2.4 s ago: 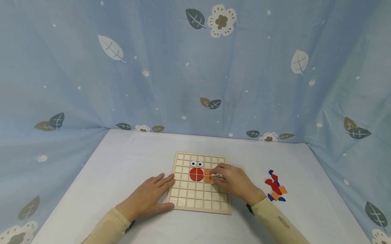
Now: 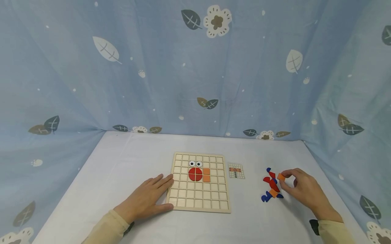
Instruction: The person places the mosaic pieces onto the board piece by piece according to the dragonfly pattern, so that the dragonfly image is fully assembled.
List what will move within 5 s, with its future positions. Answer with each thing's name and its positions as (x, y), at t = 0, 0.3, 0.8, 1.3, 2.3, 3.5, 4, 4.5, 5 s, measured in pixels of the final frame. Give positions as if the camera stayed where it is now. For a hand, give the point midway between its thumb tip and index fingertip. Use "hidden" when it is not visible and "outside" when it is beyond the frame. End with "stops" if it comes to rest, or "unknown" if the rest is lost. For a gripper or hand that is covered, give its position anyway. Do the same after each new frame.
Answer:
orange square tile: (281, 178) (264, 170) (239, 166) (208, 164) (184, 170) stops
right hand: (282, 182) (265, 175) (239, 170) (207, 167) (181, 172) (184, 168) (218, 165) (265, 181) (275, 197)

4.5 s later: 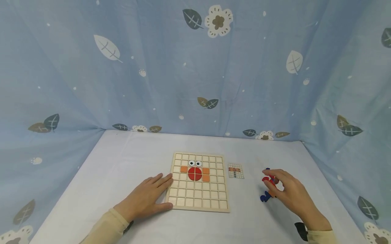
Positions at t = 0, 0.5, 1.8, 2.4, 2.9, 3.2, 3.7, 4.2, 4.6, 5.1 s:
orange square tile: (272, 193) (272, 193) (271, 197) (272, 196) (268, 189) (256, 184) (229, 177) (200, 170) (185, 172) (183, 176)
right hand: (264, 181) (274, 197) (272, 203) (272, 201) (268, 193) (258, 188) (228, 180) (198, 173) (183, 175) (182, 178)

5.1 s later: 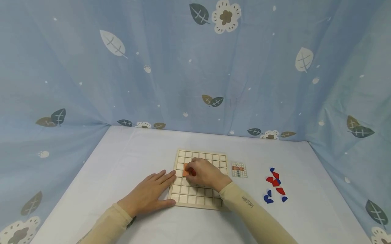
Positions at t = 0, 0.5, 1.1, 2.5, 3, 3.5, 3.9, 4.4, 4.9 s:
red quarter-circle tile: (269, 180) (269, 180) (269, 180) (269, 180) (268, 179) (268, 179) (266, 173) (248, 167) (228, 166)
right hand: (185, 175) (185, 175) (192, 170) (271, 183) (268, 183) (268, 184) (265, 176) (247, 170) (226, 170)

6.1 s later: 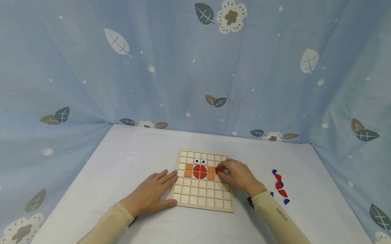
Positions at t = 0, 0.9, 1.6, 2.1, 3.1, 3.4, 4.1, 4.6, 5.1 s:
red quarter-circle tile: (283, 193) (283, 193) (283, 193) (282, 191) (280, 192) (280, 192) (280, 193) (262, 180) (233, 178)
right hand: (217, 173) (218, 171) (277, 176) (283, 194) (279, 197) (280, 197) (280, 196) (261, 184) (231, 180)

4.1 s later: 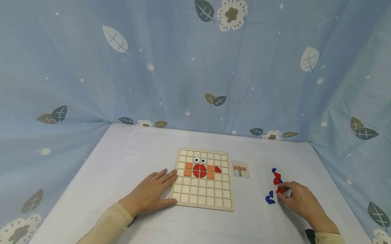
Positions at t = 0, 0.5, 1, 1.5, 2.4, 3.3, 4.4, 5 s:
red quarter-circle tile: (280, 191) (262, 179) (233, 177) (219, 177) stops
right hand: (279, 195) (261, 183) (231, 179) (217, 179) (215, 180) (256, 166) (277, 185) (271, 186)

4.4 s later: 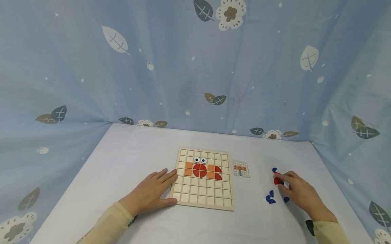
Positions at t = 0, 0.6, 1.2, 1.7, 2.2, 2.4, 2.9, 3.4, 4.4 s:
red quarter-circle tile: (277, 181) (273, 182) (273, 181) (273, 177) (247, 168) (235, 168) (203, 166) (184, 162) (180, 165)
right hand: (278, 184) (272, 185) (274, 187) (273, 181) (248, 172) (234, 171) (202, 168) (182, 165) (178, 167)

